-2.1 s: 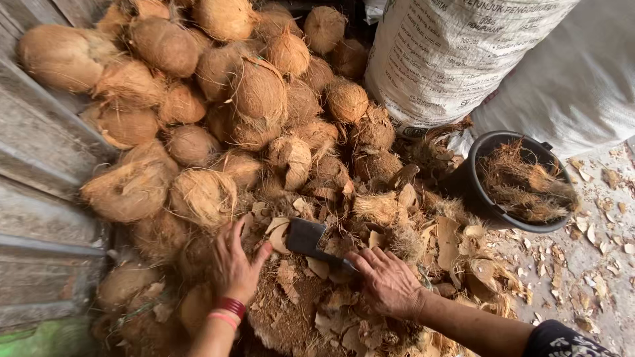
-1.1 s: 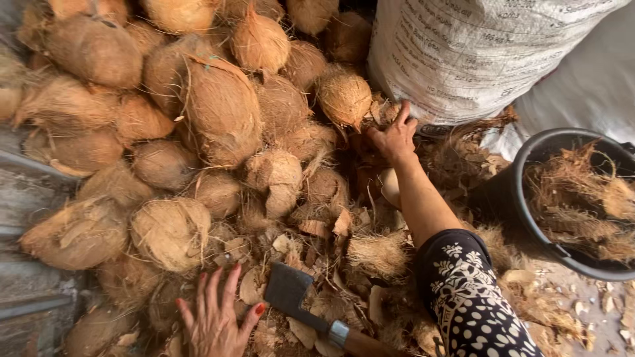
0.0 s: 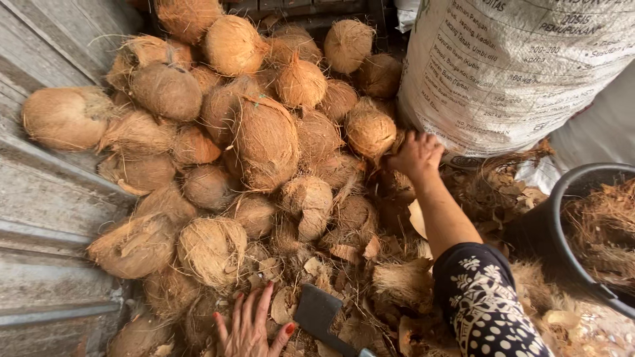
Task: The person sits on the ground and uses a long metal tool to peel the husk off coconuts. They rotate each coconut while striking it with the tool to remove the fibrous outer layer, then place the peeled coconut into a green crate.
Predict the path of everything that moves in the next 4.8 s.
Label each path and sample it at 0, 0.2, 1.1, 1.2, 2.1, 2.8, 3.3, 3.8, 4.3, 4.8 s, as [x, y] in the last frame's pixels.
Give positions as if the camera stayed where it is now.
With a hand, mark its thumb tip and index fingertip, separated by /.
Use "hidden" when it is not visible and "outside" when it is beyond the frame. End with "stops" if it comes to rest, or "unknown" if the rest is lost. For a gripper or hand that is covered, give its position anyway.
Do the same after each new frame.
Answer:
cleaver with wooden handle: [355, 351] [355, 351] [355, 351] [355, 351] [355, 351] [355, 351] [381, 336] outside outside outside
small golden coconut: [370, 132] [370, 132] [370, 132] [370, 132] [371, 126] outside outside outside outside outside
shaggy dark brown coconut: [405, 151] [401, 156] [410, 160] [414, 159] [429, 176] stops
left hand: [291, 323]/[268, 283] [292, 322]/[269, 281] [294, 318]/[271, 278] [293, 318]/[271, 277] [297, 323]/[274, 283] [292, 320]/[270, 287] outside/[292, 352] outside outside outside
right hand: [389, 164]/[414, 134] [382, 160]/[405, 121] [427, 156]/[460, 147] [428, 151]/[444, 150] [358, 158]/[365, 113] outside/[324, 281] outside/[392, 342] outside outside outside

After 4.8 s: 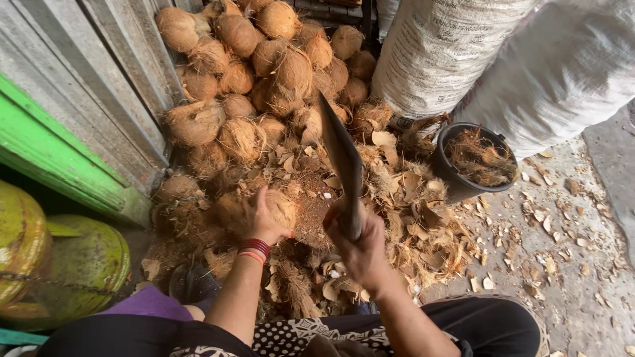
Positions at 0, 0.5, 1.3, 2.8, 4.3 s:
cleaver with wooden handle: [349, 193] [334, 202] [306, 235] [335, 186] [327, 203]
small golden coconut: [275, 212] [272, 210] [270, 207] [277, 202] [266, 198]
left hand: [291, 237]/[264, 186] [283, 233]/[266, 188] [284, 237]/[270, 186] [279, 225]/[269, 182] [282, 203]/[266, 181]
right hand: [331, 228]/[329, 232] [320, 240]/[322, 243] [300, 260]/[301, 258] [320, 227]/[321, 226] [283, 223]/[293, 220]

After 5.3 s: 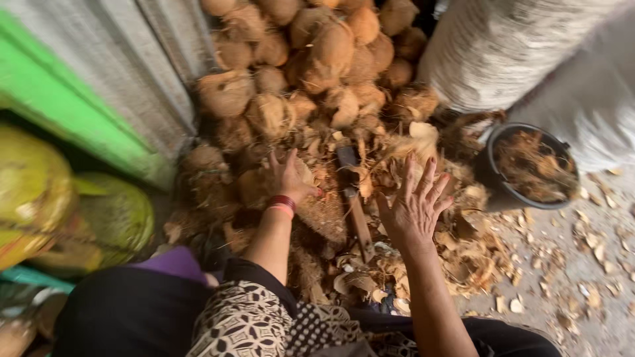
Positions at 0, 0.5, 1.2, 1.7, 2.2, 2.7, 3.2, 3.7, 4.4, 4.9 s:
cleaver with wooden handle: [351, 193] [347, 191] [339, 211] [327, 216] [316, 221] [316, 220] [308, 226] [327, 231] [309, 222] [329, 225]
small golden coconut: [293, 179] [265, 227] [275, 196] [286, 192] [285, 197] [290, 199] [287, 202] [288, 200] [281, 202] [291, 199]
left hand: [309, 189]/[290, 155] [282, 231]/[245, 195] [297, 215]/[265, 169] [299, 217]/[277, 165] [297, 219]/[293, 179] [301, 222]/[283, 178] [307, 213]/[285, 181] [305, 219]/[280, 179] [304, 212]/[286, 180] [298, 221]/[277, 180]
right hand: [371, 198]/[393, 178] [355, 224]/[362, 193] [329, 243]/[330, 234] [324, 246]/[322, 239] [319, 253]/[315, 248] [319, 246]/[315, 246] [313, 244]/[308, 244] [326, 246]/[320, 252] [313, 242]/[307, 239] [329, 241]/[323, 246]

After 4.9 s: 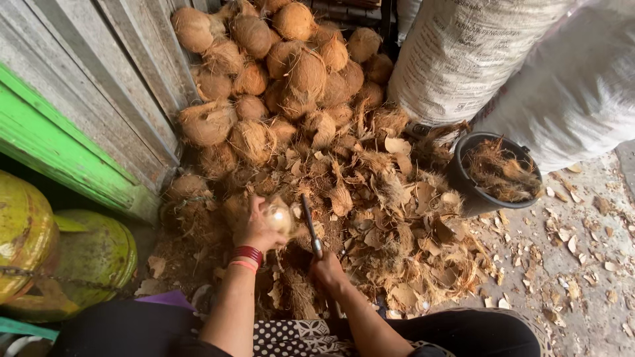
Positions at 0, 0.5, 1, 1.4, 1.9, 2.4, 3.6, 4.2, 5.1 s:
cleaver with wooden handle: [316, 243] [302, 240] [299, 244] [301, 236] [298, 231] [302, 238] [303, 226] [313, 229] [307, 238]
small golden coconut: [276, 219] [267, 213] [268, 216] [267, 214] [265, 216] [262, 218] [271, 212] [271, 212] [264, 209]
left hand: [284, 241]/[261, 201] [283, 239]/[258, 193] [287, 239]/[258, 196] [279, 238]/[260, 191] [274, 238]/[258, 197] [280, 236]/[256, 197] [281, 231]/[266, 189] [279, 234]/[264, 191] [278, 229]/[254, 192]
right hand: [316, 259]/[311, 265] [300, 254]/[294, 249] [297, 263]/[292, 259] [297, 261]/[296, 256] [298, 258]/[296, 250] [299, 262]/[298, 260] [299, 254]/[301, 251] [297, 259]/[301, 253] [305, 261]/[302, 255]

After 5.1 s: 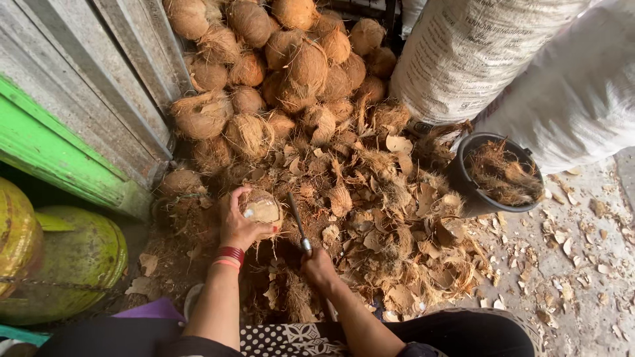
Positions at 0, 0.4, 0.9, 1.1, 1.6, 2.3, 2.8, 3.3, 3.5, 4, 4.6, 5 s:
cleaver with wooden handle: [305, 242] [311, 227] [308, 246] [308, 229] [308, 230] [309, 251] [336, 224] [299, 242] [305, 235] [308, 246] [308, 253] [302, 239]
small golden coconut: [261, 212] [270, 212] [262, 223] [267, 219] [269, 215] [278, 217] [277, 210] [274, 213] [273, 220] [279, 216] [270, 213] [270, 223]
left hand: [275, 233]/[252, 194] [284, 233]/[266, 193] [277, 243]/[252, 201] [282, 238]/[265, 195] [281, 236]/[267, 195] [287, 242]/[280, 196] [284, 236]/[275, 192] [281, 240]/[271, 195] [284, 238]/[272, 194] [287, 241]/[284, 200] [283, 237]/[263, 196] [276, 244]/[261, 196]
right hand: [303, 265]/[300, 259] [304, 246]/[303, 247] [304, 263]/[300, 265] [301, 254]/[302, 254] [304, 258]/[304, 256] [295, 275]/[299, 267] [313, 248]/[318, 252] [292, 271]/[291, 263] [298, 268]/[301, 264] [298, 272]/[300, 268] [307, 278]/[304, 276] [305, 266]/[301, 263]

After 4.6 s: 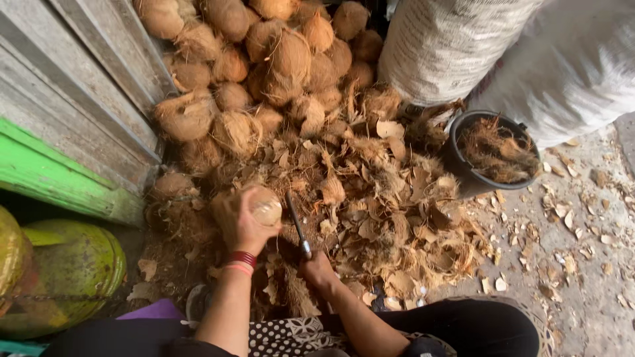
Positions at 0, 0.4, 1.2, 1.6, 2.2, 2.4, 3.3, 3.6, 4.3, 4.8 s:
cleaver with wooden handle: [304, 245] [294, 232] [293, 235] [296, 233] [286, 245] [294, 239] [292, 236] [309, 232] [304, 227] [309, 233]
small golden coconut: [261, 208] [261, 218] [266, 211] [260, 211] [238, 206] [248, 212] [260, 214] [266, 209] [272, 212] [277, 214]
left hand: [276, 231]/[251, 192] [269, 239]/[249, 192] [277, 230]/[263, 186] [274, 237]/[253, 187] [256, 226]/[228, 193] [252, 239]/[247, 192] [270, 234]/[258, 193] [275, 235]/[264, 196] [271, 234]/[274, 195] [281, 237]/[287, 199]
right hand: [304, 270]/[301, 269] [299, 259]/[295, 256] [295, 255]/[294, 250] [292, 263]/[295, 258] [288, 272]/[288, 269] [293, 270]/[293, 267] [295, 257]/[292, 254] [304, 251]/[298, 252] [305, 252]/[304, 249] [299, 262]/[302, 257]

